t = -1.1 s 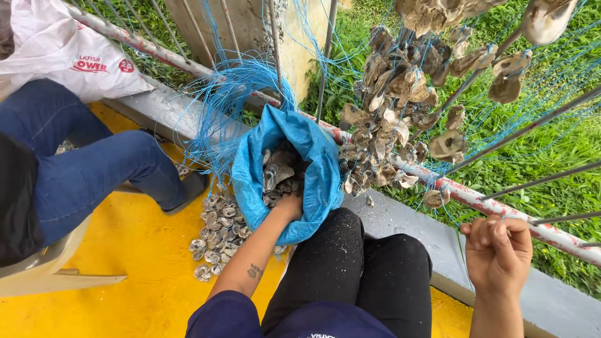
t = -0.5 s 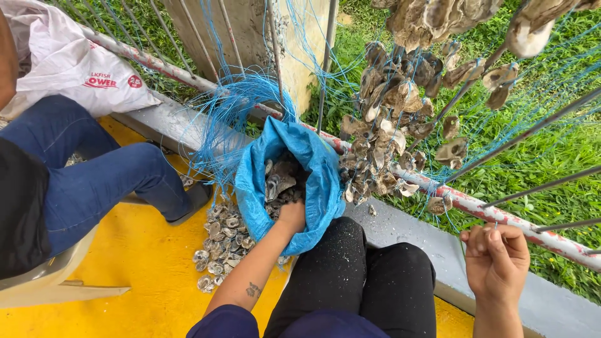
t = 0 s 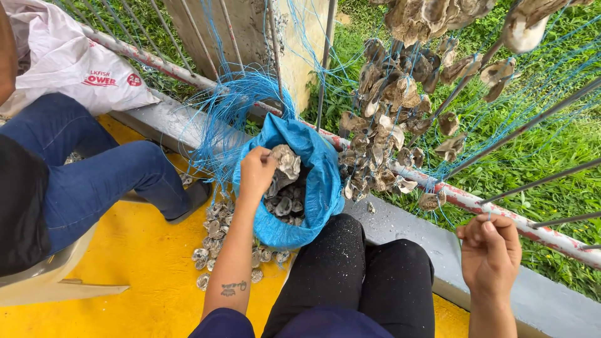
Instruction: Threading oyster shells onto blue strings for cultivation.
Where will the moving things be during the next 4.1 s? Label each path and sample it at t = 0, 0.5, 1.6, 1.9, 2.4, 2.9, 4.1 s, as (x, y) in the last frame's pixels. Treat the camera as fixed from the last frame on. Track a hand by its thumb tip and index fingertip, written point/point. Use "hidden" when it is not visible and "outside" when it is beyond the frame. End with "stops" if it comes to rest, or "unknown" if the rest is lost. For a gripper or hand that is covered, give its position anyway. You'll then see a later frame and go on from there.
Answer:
large grey-white oyster shell: (285, 161) (292, 150) (365, 159) (378, 160) (393, 171) (400, 177) (402, 217)
single thin blue string: (455, 232) (447, 218) (396, 174) (398, 173) (414, 179) (421, 179) (415, 218)
left hand: (271, 158)/(269, 153) (268, 153)/(269, 143) (351, 171)/(357, 170) (359, 176)/(367, 169) (364, 178)/(370, 160) (369, 180)/(375, 161) (383, 208)/(393, 200)
right hand: (488, 226)/(483, 224) (465, 224)/(462, 216) (402, 174)/(402, 168) (405, 174)/(404, 168) (421, 181)/(418, 178) (431, 183)/(426, 176) (412, 232)/(416, 227)

